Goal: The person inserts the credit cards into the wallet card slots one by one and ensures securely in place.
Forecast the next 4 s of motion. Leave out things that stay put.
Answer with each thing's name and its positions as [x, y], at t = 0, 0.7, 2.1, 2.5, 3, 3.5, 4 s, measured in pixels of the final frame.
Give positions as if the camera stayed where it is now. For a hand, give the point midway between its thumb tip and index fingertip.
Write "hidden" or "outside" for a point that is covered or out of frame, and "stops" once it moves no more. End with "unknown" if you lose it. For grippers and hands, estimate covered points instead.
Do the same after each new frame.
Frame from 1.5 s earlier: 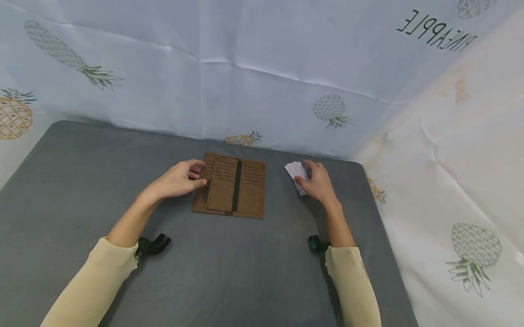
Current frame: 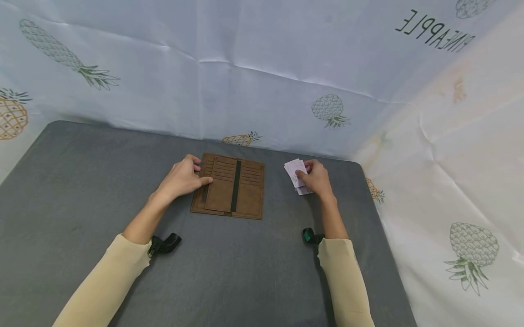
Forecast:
pale pink card: [296, 173] [296, 174] [268, 166] [263, 167] [260, 168] [258, 168] [255, 171]
right hand: [302, 169] [304, 167] [277, 157] [272, 159] [269, 161] [266, 163] [263, 164]

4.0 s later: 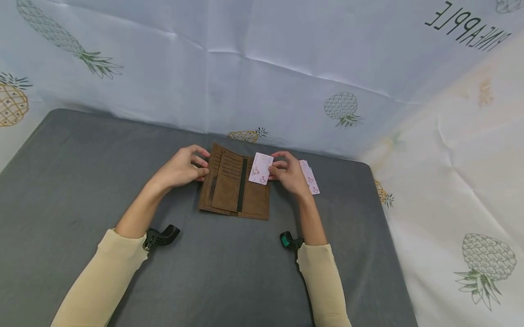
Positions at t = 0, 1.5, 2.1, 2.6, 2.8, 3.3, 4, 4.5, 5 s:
pale pink card: [261, 169] [257, 172] [257, 177] [257, 180] stops
pale pink card: [308, 175] [308, 175] [308, 175] [308, 175] [308, 175] [308, 175] [302, 175] [301, 173] [296, 170]
right hand: [270, 162] [266, 166] [264, 175] [262, 180] [262, 182] [267, 176] [305, 168] [306, 167] [304, 160]

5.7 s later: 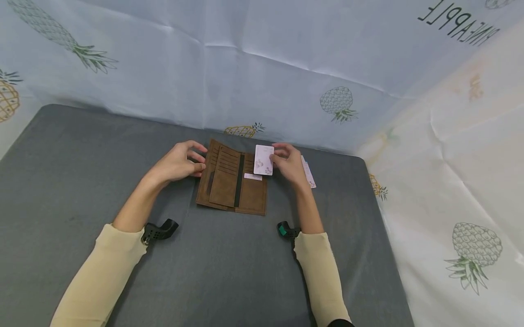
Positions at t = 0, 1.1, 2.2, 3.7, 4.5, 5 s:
pale pink card: [264, 160] [233, 158] [229, 160] [226, 170] stops
right hand: [271, 150] [241, 151] [235, 156] [234, 167] [284, 156] [304, 162]

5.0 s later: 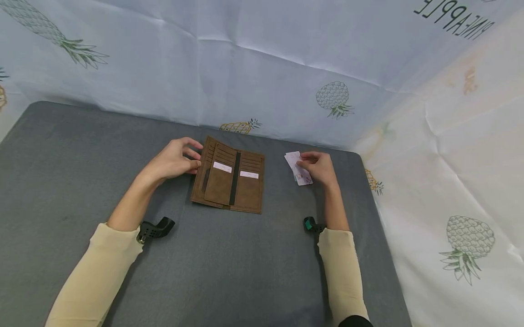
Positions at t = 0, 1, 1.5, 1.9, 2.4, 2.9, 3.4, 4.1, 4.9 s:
pale pink card: [301, 172] [306, 170] [292, 162] [270, 156] [256, 156] [253, 157] [251, 160] [250, 165] [249, 167]
right hand: [300, 159] [308, 162] [298, 151] [276, 146] [262, 146] [258, 149] [256, 155] [253, 164] [254, 169]

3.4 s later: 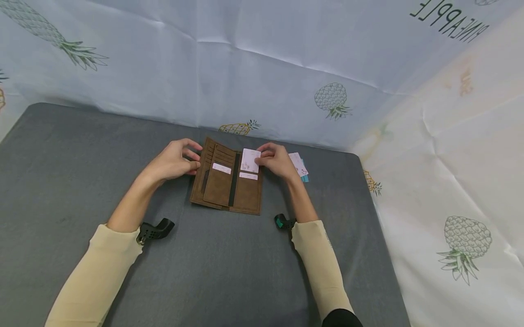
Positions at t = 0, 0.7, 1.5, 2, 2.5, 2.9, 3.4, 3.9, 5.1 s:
right hand: [255, 156] [252, 164] [253, 170] [259, 160] [291, 153] [295, 156] [296, 156] [300, 155] [299, 148]

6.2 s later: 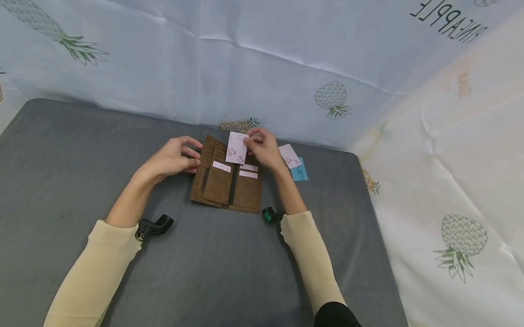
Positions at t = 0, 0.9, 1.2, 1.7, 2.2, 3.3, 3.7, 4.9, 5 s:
pale pink card: [237, 148] [226, 149] [225, 152] [223, 158] stops
pale pink card: [289, 156] [289, 156] [289, 156] [289, 156] [289, 156] [289, 156] [289, 157] [272, 150] [270, 150]
right hand: [245, 136] [234, 141] [231, 146] [228, 157] [228, 162] [282, 145] [287, 148] [274, 140] [272, 140]

